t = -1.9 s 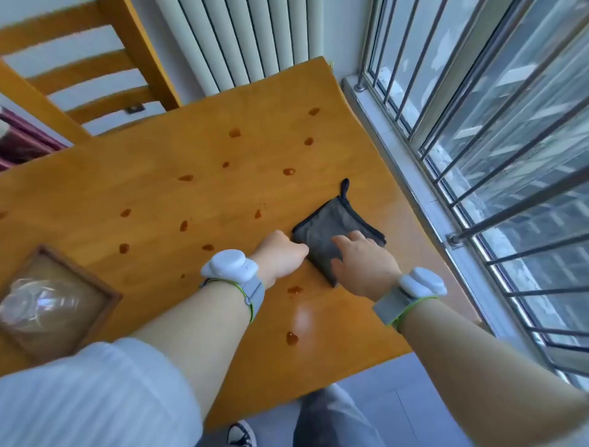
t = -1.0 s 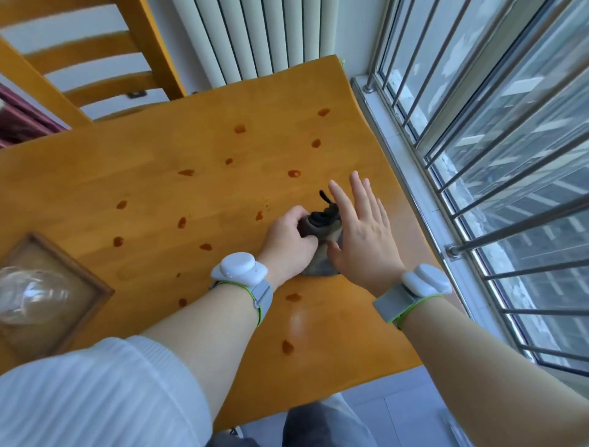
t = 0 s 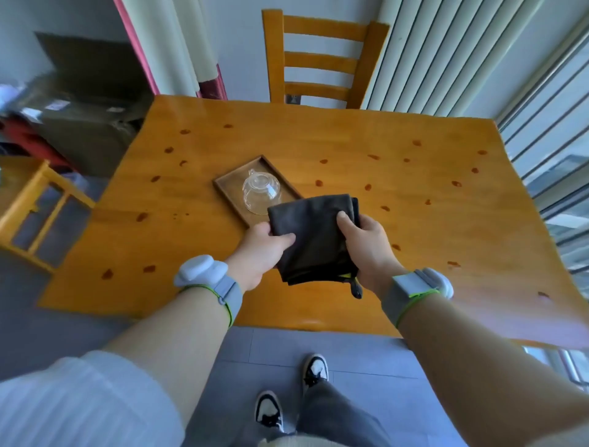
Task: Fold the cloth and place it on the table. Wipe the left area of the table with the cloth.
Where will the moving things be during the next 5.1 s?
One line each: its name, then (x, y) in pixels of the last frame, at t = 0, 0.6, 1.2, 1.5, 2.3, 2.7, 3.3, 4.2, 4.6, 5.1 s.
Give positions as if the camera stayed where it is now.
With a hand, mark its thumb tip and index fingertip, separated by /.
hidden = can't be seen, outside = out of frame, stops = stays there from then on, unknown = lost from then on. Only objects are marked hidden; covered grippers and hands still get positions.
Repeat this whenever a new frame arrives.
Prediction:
dark grey cloth: (315, 239) (235, 229) (145, 247) (138, 244) (84, 262) (92, 265) (148, 261) (112, 263) (138, 256) (130, 258)
left hand: (293, 234)/(291, 229) (213, 214)/(211, 210) (128, 221)/(136, 227) (122, 224)/(126, 218) (76, 251)/(83, 241) (73, 264)/(98, 225) (69, 279)/(100, 225) stops
right hand: (340, 210)/(332, 218) (256, 210)/(258, 206) (173, 235)/(178, 232) (167, 234)/(173, 228) (114, 256)/(137, 250) (113, 265)/(134, 255) (134, 256)/(167, 243) (99, 268)/(128, 246) (122, 260)/(151, 241) (113, 264)/(138, 240)

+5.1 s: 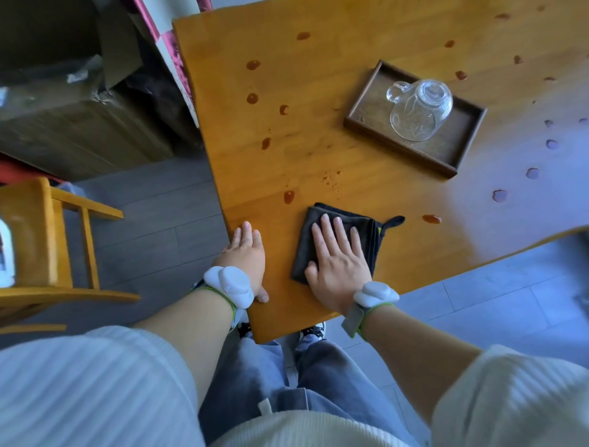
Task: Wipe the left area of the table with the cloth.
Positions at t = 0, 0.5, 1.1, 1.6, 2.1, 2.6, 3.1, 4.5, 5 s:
dark grey cloth: (337, 247) (320, 246) (308, 252) (279, 239) (307, 204) (278, 190) (277, 178) (310, 173) (288, 172)
left hand: (266, 298)/(252, 225) (265, 297)/(253, 224) (268, 296)/(254, 224) (222, 248)/(231, 219) (225, 194)/(225, 139) (222, 176)/(227, 115) (220, 180)/(226, 119) (222, 181)/(226, 119) (223, 174)/(226, 117)
right hand: (311, 261)/(318, 223) (300, 246)/(318, 216) (285, 254)/(300, 221) (255, 231)/(286, 208) (288, 192)/(320, 176) (261, 182)/(288, 165) (260, 169)/(289, 156) (292, 166)/(317, 148) (268, 166)/(290, 147)

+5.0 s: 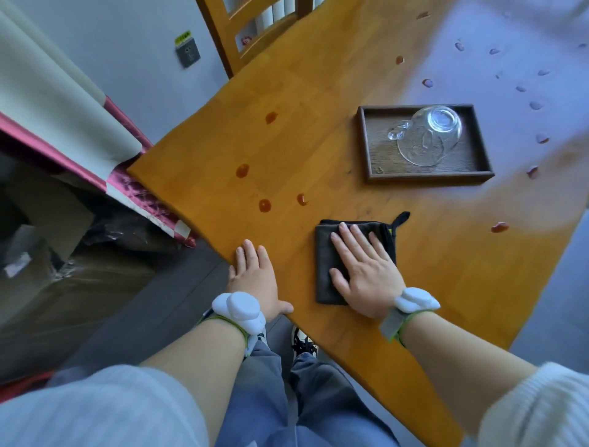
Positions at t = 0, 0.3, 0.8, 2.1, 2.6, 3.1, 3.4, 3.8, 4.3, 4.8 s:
dark grey cloth: (355, 263) (314, 260) (303, 248) (267, 208) (275, 184) (245, 164) (245, 180) (247, 146) (252, 159) (235, 161)
left hand: (293, 303)/(256, 241) (272, 296)/(238, 242) (256, 291)/(224, 239) (219, 240)/(190, 186) (203, 210)/(168, 156) (196, 207)/(151, 151) stops
right hand: (333, 268)/(337, 234) (293, 263)/(303, 229) (281, 253)/(291, 218) (244, 211)/(257, 181) (254, 184)/(268, 157) (223, 166)/(236, 139) (227, 187)/(229, 158) (225, 148)/(237, 123) (235, 167)/(236, 140) (219, 169)/(217, 142)

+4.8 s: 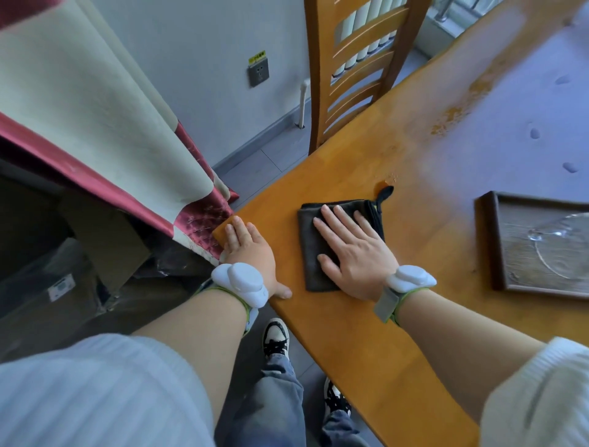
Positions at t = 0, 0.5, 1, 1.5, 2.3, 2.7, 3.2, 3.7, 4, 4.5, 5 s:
dark grey cloth: (341, 244) (360, 223) (389, 215) (383, 178) (366, 170) (381, 154) (400, 173) (374, 197) (405, 173) (383, 211) (361, 252)
left hand: (289, 292)/(243, 218) (292, 286)/(245, 217) (319, 249)/(293, 173) (316, 252)/(290, 181) (317, 251)/(291, 181) (315, 251)/(290, 181) (316, 252)/(291, 182) (315, 250)/(290, 180) (315, 249)/(290, 179) (317, 250)/(289, 180) (310, 233)/(290, 202)
right hand: (322, 253)/(319, 216) (330, 220)/(337, 188) (361, 213)/(370, 179) (352, 170)/(365, 144) (337, 170)/(341, 141) (350, 151)/(359, 125) (373, 176)/(376, 147) (349, 203)/(350, 172) (376, 167)/(386, 141) (355, 216)/(355, 183) (331, 258)/(334, 222)

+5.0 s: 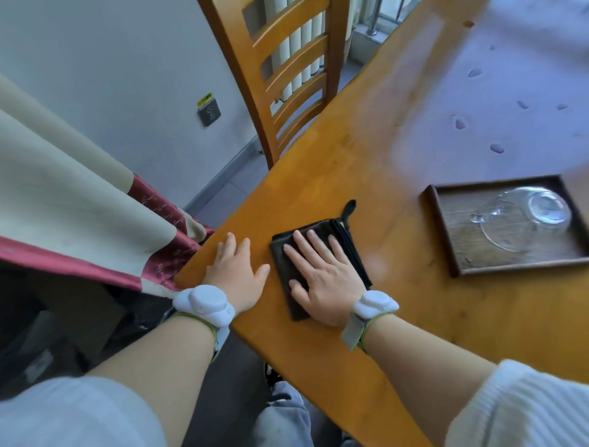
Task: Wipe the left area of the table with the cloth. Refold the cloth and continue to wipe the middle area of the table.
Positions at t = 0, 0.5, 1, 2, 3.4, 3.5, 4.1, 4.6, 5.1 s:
dark grey cloth: (319, 267) (364, 282) (370, 299) (399, 352) outside outside outside outside outside
left hand: (265, 260)/(244, 233) (298, 281)/(279, 248) (348, 286)/(334, 283) (360, 367)/(359, 353) outside outside outside outside outside
right hand: (291, 280)/(288, 244) (333, 284)/(337, 248) (357, 306)/(356, 263) (410, 330)/(410, 313) outside outside outside outside outside

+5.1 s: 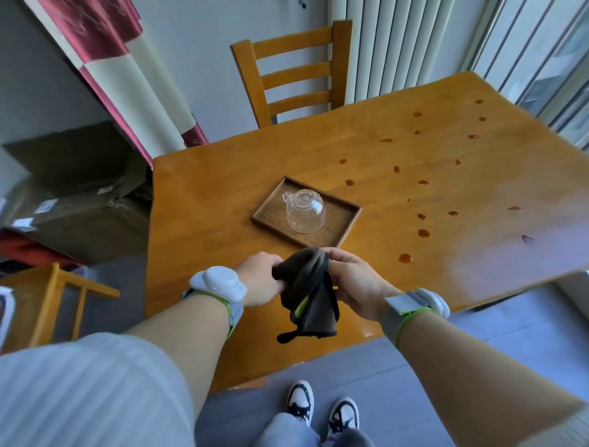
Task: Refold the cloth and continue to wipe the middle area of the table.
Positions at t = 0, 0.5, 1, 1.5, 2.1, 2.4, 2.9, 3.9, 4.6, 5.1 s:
dark grey cloth: (307, 290) (308, 286) (311, 308) (326, 305) (336, 301) (354, 294) (359, 285) (385, 279) (426, 246) (420, 227)
left hand: (285, 284)/(287, 279) (291, 260)/(282, 246) (286, 281)/(281, 271) (275, 331)/(273, 272) (276, 332)/(273, 273) (290, 326)/(280, 267) (291, 327)/(281, 269) (335, 315)/(301, 266) (401, 294)/(354, 251) (398, 297)/(350, 255)
right hand: (318, 267)/(306, 259) (323, 279)/(326, 264) (337, 295)/(343, 277) (307, 299)/(329, 272) (311, 297)/(329, 269) (330, 292)/(352, 267) (339, 289)/(351, 259) (362, 278)/(367, 251) (402, 245)/(403, 220) (399, 226)/(399, 205)

